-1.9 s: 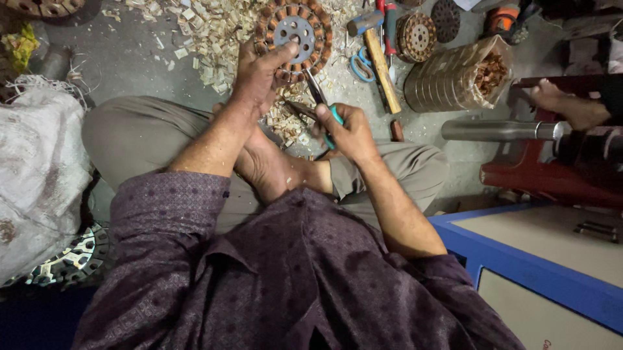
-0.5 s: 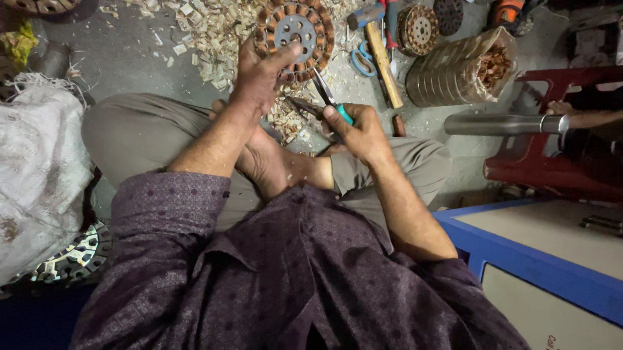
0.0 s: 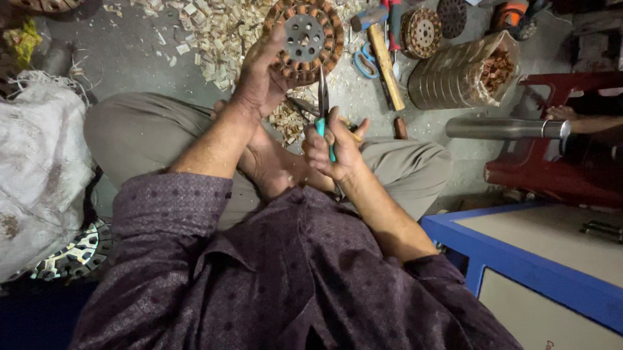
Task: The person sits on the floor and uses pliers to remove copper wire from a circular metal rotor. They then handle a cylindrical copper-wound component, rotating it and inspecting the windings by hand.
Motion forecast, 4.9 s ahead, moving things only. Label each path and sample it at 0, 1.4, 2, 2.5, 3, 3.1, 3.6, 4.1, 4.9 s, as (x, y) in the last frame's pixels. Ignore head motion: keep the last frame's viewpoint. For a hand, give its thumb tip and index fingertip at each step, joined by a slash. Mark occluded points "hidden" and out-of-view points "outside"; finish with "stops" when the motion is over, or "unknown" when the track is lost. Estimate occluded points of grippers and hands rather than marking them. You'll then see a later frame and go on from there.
circular copper-wound rotor: (303, 38) (302, 54) (294, 38) (293, 41) (304, 52) (306, 51) (295, 39) (301, 47) (301, 39)
teal-handled needle-nose pliers: (323, 116) (330, 127) (318, 120) (334, 113) (322, 128) (324, 130) (331, 123) (336, 114) (315, 119)
left hand: (284, 45)/(293, 31) (300, 66)/(288, 35) (293, 48)/(277, 18) (295, 50)/(277, 16) (303, 60)/(293, 25) (300, 50)/(294, 28) (298, 46)/(278, 16) (304, 57)/(290, 24) (293, 49)/(284, 18)
right hand: (342, 112)/(327, 141) (345, 121)/(334, 153) (321, 129)/(309, 138) (329, 121)/(332, 132) (340, 121)/(333, 153) (342, 118)/(329, 154) (327, 135)/(321, 137) (333, 123)/(330, 132) (323, 127)/(311, 142)

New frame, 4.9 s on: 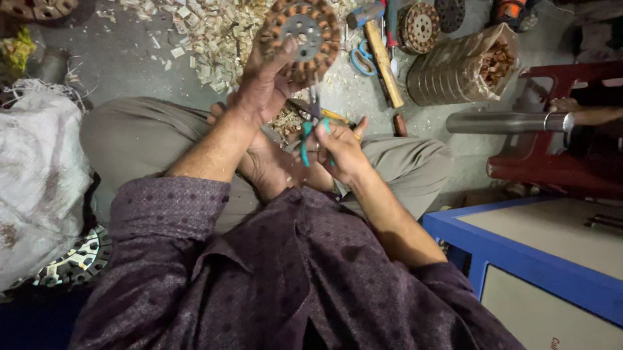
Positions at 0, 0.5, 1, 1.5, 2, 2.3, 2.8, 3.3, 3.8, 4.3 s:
circular copper-wound rotor: (300, 38) (292, 43) (304, 49) (292, 37) (291, 39) (296, 44) (308, 34) (283, 36) (290, 41) (302, 46)
teal-handled needle-nose pliers: (315, 119) (332, 115) (326, 126) (313, 124) (331, 110) (325, 112) (328, 109) (331, 113) (333, 112) (326, 126)
left hand: (292, 48)/(283, 16) (295, 51)/(272, 15) (304, 60)/(273, 22) (296, 44)/(281, 19) (294, 50)/(264, 16) (299, 55)/(278, 18) (275, 47)/(303, 27) (283, 41)/(272, 20) (290, 46)/(278, 19) (299, 52)/(291, 28)
right hand: (323, 126)/(311, 142) (329, 126)/(328, 136) (341, 123)/(329, 142) (319, 132)/(306, 138) (325, 119)/(326, 131) (321, 119)/(322, 140) (344, 105)/(325, 130) (327, 124)/(328, 134) (330, 121)/(331, 132) (342, 116)/(334, 144)

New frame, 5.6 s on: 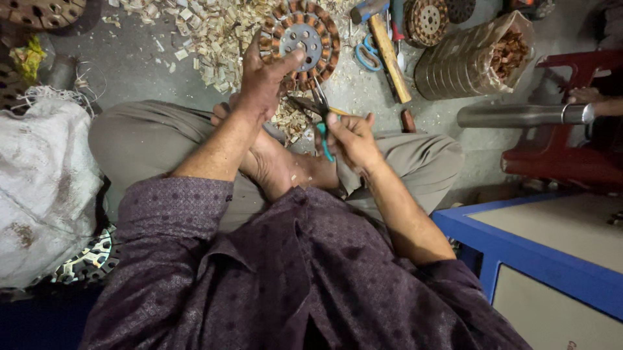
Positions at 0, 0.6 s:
circular copper-wound rotor: (299, 46) (276, 52)
teal-handled needle-nose pliers: (325, 117) (344, 113)
left hand: (300, 55)/(281, 22) (288, 53)/(270, 40)
right hand: (333, 116)/(332, 141) (336, 118)/(353, 120)

